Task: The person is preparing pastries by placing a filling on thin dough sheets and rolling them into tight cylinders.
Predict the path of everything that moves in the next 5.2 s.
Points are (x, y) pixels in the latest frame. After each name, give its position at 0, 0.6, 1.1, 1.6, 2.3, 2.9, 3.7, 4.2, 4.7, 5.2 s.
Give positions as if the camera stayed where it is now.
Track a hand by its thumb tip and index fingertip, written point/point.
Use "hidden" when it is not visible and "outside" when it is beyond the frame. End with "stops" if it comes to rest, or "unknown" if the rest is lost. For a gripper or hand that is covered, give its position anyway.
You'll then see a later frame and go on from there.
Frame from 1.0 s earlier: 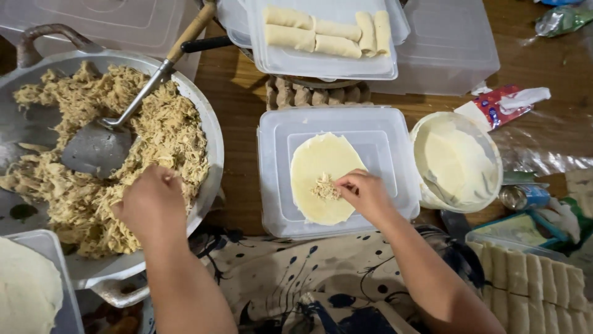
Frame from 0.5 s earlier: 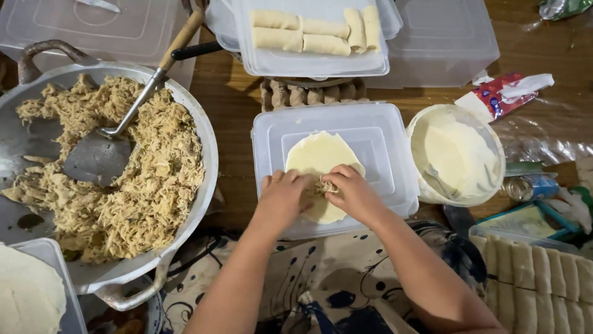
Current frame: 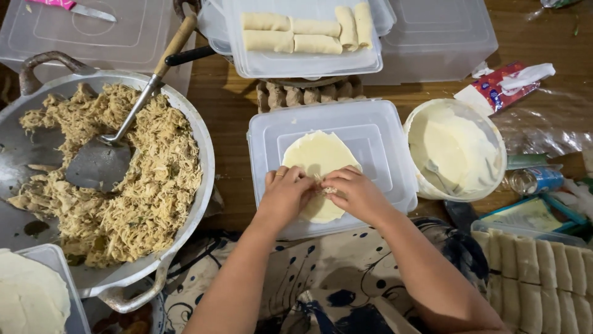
metal spoon: (490, 171) (453, 175) (458, 171) (439, 180) (428, 176) (441, 165) (385, 170) (455, 187) (493, 174) (493, 174)
left hand: (312, 197)/(314, 187) (319, 207)/(320, 190) (308, 192)/(312, 175) (295, 182)/(295, 178) (277, 187)/(277, 180) (280, 185)/(280, 177) (297, 185)/(297, 178) (318, 182)/(317, 179) (267, 166)/(267, 165) (204, 183)/(203, 179)
right hand: (330, 193)/(327, 188) (453, 176)/(461, 181) (465, 179)/(462, 180) (447, 192)/(438, 188) (436, 188)/(428, 183) (451, 180)/(441, 174) (408, 188)/(400, 179) (464, 185)/(471, 189) (381, 171)/(368, 165) (342, 204)/(340, 204)

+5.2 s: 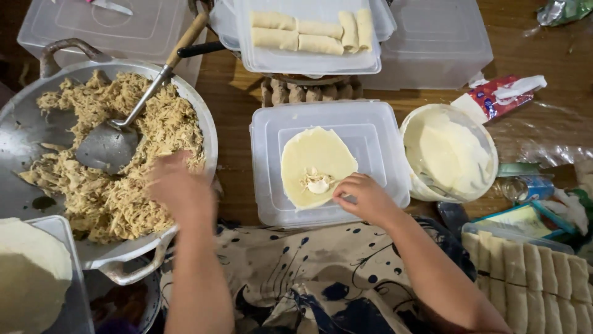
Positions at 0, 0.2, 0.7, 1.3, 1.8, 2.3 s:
left hand: (206, 169)/(206, 165) (301, 202)/(297, 186) (297, 181)/(294, 177) (299, 183)/(302, 172) (308, 183)/(303, 181) (292, 184)/(295, 165)
right hand: (338, 198)/(336, 199) (339, 183)/(338, 181) (318, 190)/(315, 180) (315, 191)/(314, 171) (316, 195)/(315, 180) (314, 192)/(305, 178)

